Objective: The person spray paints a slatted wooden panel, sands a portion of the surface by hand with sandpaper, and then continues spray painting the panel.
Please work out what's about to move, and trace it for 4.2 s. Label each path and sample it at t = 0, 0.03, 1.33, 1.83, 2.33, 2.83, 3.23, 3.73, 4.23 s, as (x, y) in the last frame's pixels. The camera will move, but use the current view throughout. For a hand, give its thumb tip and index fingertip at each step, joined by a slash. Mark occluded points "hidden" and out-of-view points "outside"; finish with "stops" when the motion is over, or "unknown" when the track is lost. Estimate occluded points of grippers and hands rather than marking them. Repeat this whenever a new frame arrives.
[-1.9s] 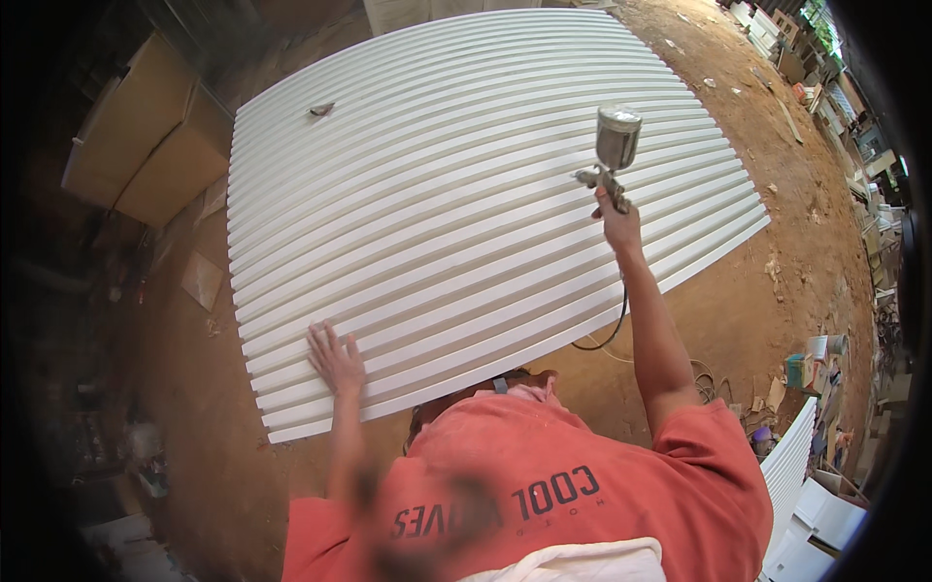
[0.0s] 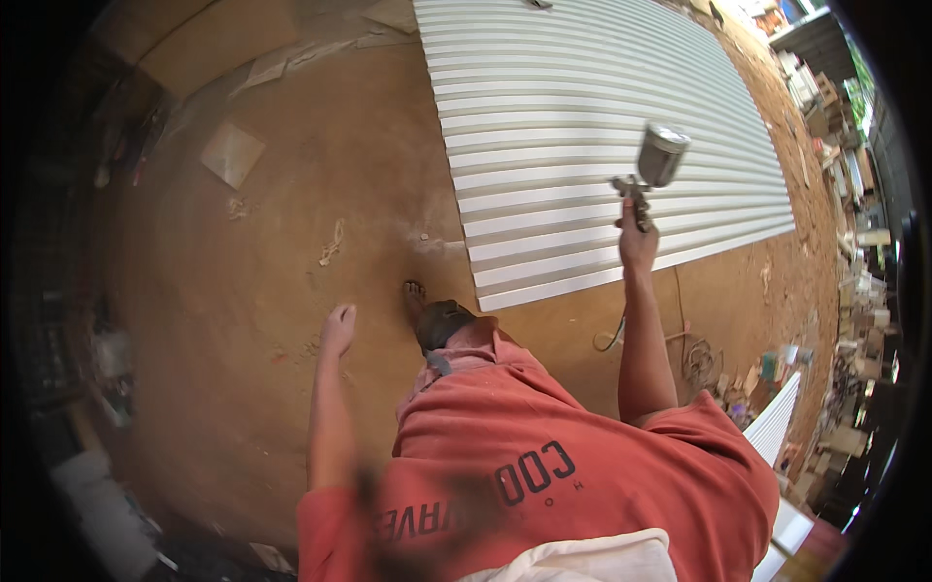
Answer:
metal paint spray gun: (648, 175) (659, 180) (502, 65) (544, 59) (546, 10) (586, 2) outside outside (425, 31)
folded piece of sandpaper: (540, 3) (540, 3) (540, 3) (540, 3) (551, 11) outside outside (334, 17) (339, 6)
left hand: (355, 308)/(353, 309) (342, 311)/(342, 312) (353, 63)/(357, 64) (492, 9)/(500, 0) (544, 21)/(558, 20) outside outside (344, 18)/(338, 25) (351, 9)/(343, 16)
right hand: (624, 201)/(620, 212) (636, 201)/(632, 211) (471, 61)/(458, 80) (515, 50)/(502, 64) (519, 0)/(507, 13) outside/(553, 11) outside/(539, 2) outside (397, 24)/(394, 37)

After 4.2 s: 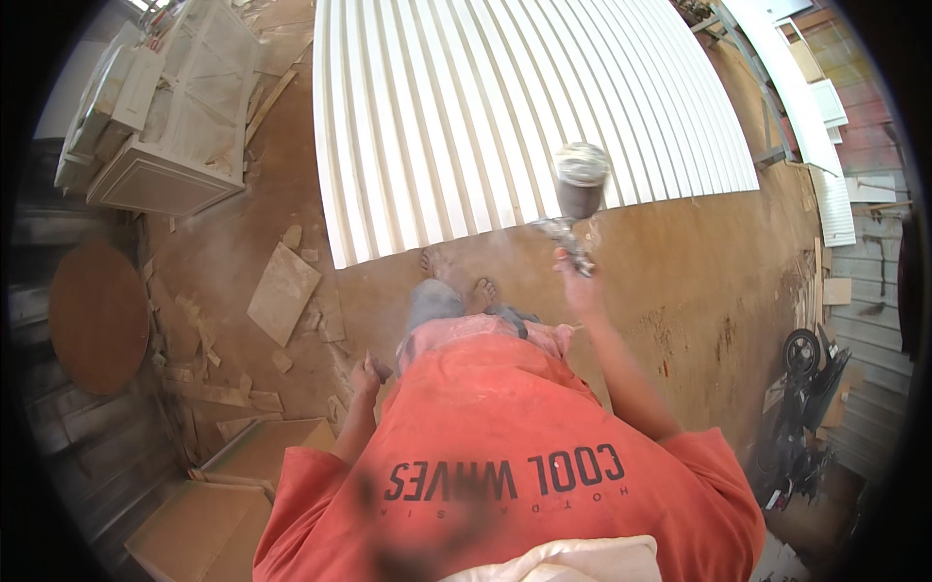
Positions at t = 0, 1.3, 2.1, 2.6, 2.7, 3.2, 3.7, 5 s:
metal paint spray gun: (572, 212) (383, 158) (370, 36) outside outside outside outside outside
folded piece of sandpaper: (379, 370) (236, 358) (147, 133) (80, 127) (80, 108) hidden hidden hidden
left hand: (370, 353)/(376, 362) (231, 345)/(241, 352) (141, 136)/(146, 134) (79, 121)/(72, 127) (90, 99)/(79, 102) (301, 12)/outside (343, 10)/outside outside
right hand: (558, 251)/(558, 255) (352, 173)/(357, 186) (347, 41)/(350, 58) outside/(335, 8) outside/(341, 3) outside/(360, 9) outside outside

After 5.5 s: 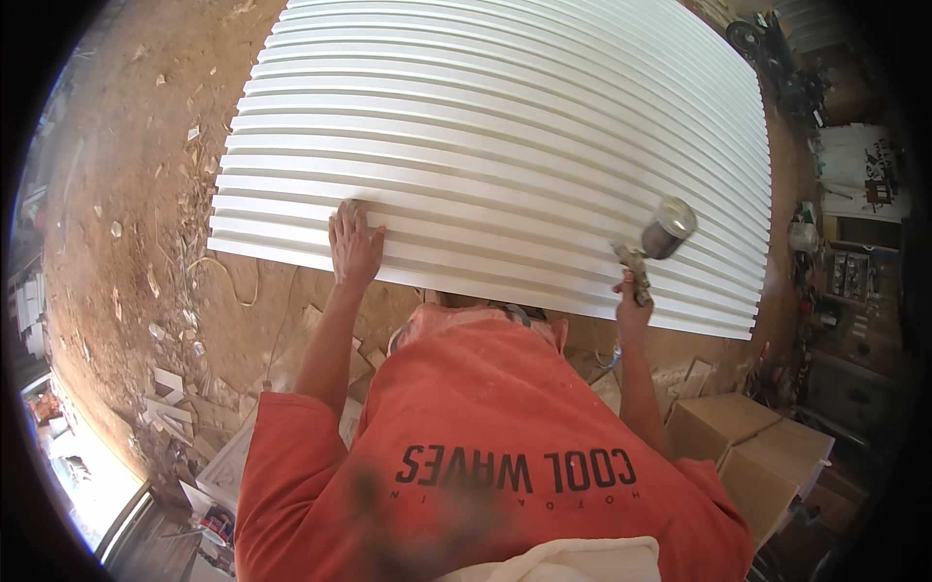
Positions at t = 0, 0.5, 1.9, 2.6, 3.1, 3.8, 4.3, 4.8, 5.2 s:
metal paint spray gun: (651, 250) (450, 190) (422, 194) (726, 194) (576, 67) (635, 119) (761, 307) (588, 201) (500, 244)
left hand: (382, 227)/(361, 205) (435, 247)/(413, 213) (390, 268)/(355, 242) (402, 227)/(369, 195) (404, 225)/(369, 195) (399, 226)/(366, 196) (418, 238)/(403, 210) (426, 234)/(410, 210) (430, 235)/(414, 211)
right hand: (627, 274)/(623, 274) (457, 246)/(462, 239) (424, 251)/(429, 240) (703, 192)/(685, 210) (557, 94)/(553, 113) (615, 142)/(607, 157) (740, 296)/(720, 306) (570, 246)/(565, 244) (506, 301)/(509, 281)

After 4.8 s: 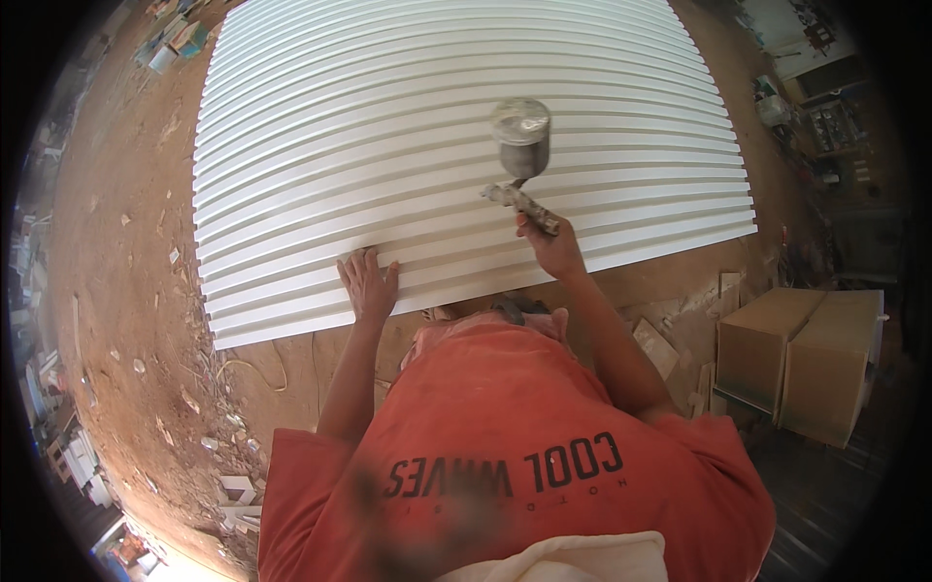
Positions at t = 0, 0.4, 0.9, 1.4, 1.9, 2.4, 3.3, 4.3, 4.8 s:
metal paint spray gun: (518, 170) (451, 247) (629, 204) (604, 245) (756, 241) (689, 250) (715, 245) (691, 219) (671, 159)
left hand: (394, 265)/(372, 250) (397, 264)/(375, 249) (420, 267)/(396, 243) (516, 285)/(482, 264) (560, 274)/(537, 261) (585, 272)/(566, 256) (517, 342)/(492, 341) (458, 269)/(448, 270) (426, 493)/(410, 493)
right hand: (519, 219)/(517, 218) (481, 295)/(478, 276) (603, 232)/(596, 239) (599, 280)/(591, 272) (730, 250)/(722, 250) (668, 278)/(661, 280) (689, 259)/(679, 258) (668, 236)/(658, 233) (650, 142)/(637, 144)

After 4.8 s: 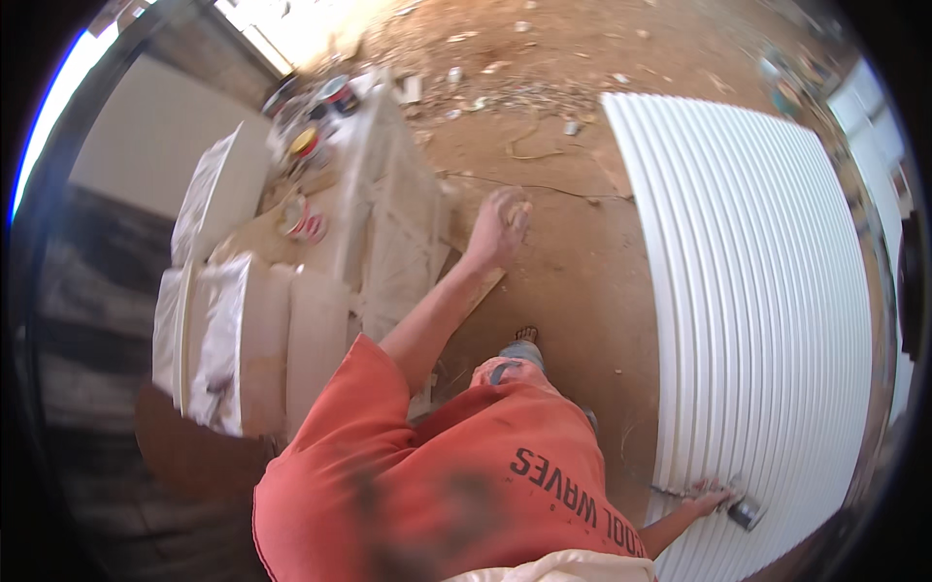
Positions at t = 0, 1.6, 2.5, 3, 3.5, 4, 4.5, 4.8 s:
metal paint spray gun: (728, 503) (748, 328) stops
folded piece of sandpaper: (218, 387) (203, 272) (682, 353) (686, 305) (709, 303) (736, 315) (746, 290) (747, 283)
left hand: (527, 211)/(524, 199) (213, 268)/(197, 253) (652, 327)/(659, 320) (683, 297)/(672, 303) (706, 294)/(694, 303) (667, 230)/(671, 212) (656, 203)/(625, 189) (655, 203)/(626, 189)
right hand: (733, 491)/(725, 486) (616, 380)/(616, 369) (690, 349)/(688, 348) (685, 306)/(683, 308) (714, 293)/(709, 297) (741, 300)/(740, 308) (747, 282)/(750, 281) (746, 274)/(749, 273)

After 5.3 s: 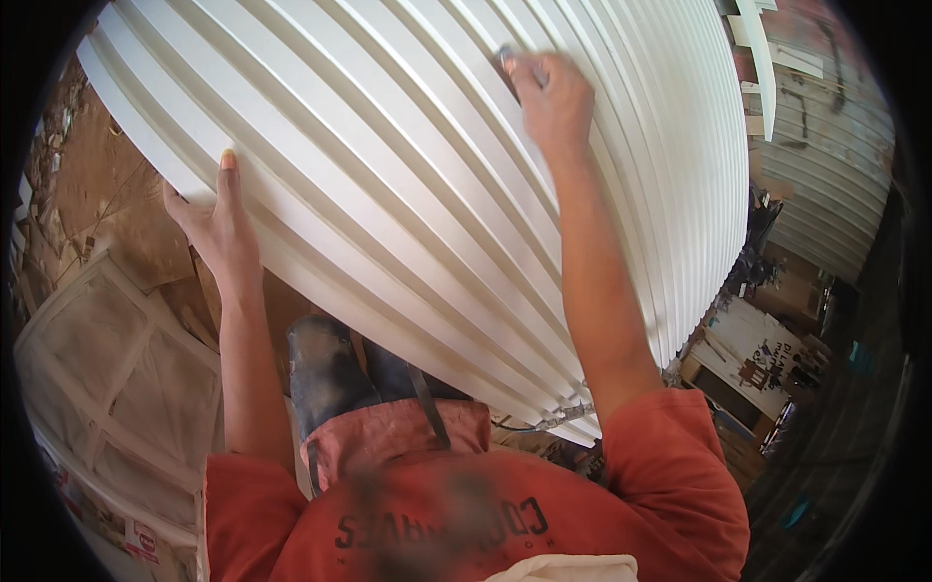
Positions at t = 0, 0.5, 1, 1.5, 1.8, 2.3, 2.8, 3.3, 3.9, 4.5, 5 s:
folded piece of sandpaper: (510, 70) (522, 185) (563, 141) (543, 107) (522, 68) (540, 95) (539, 87) (512, 43) outside (481, 63) (468, 115)
left hand: (228, 154)/(180, 163) (377, 216)/(386, 192) (473, 200)/(468, 175) (225, 170)/(176, 172) (220, 162)/(170, 169) (222, 162)/(174, 166) (227, 160)/(176, 163) (227, 159)/(174, 162) (221, 165)/(175, 167) (222, 167)/(180, 166) (202, 174)/(197, 165)
right hand: (514, 66)/(521, 60) (531, 213)/(514, 232) (548, 148)/(559, 136) (538, 115)/(554, 112) (523, 76)/(537, 73) (533, 98)/(553, 95) (530, 87)/(552, 84) (506, 48)/(528, 48) outside (474, 67)/(493, 61) (465, 119)/(474, 110)

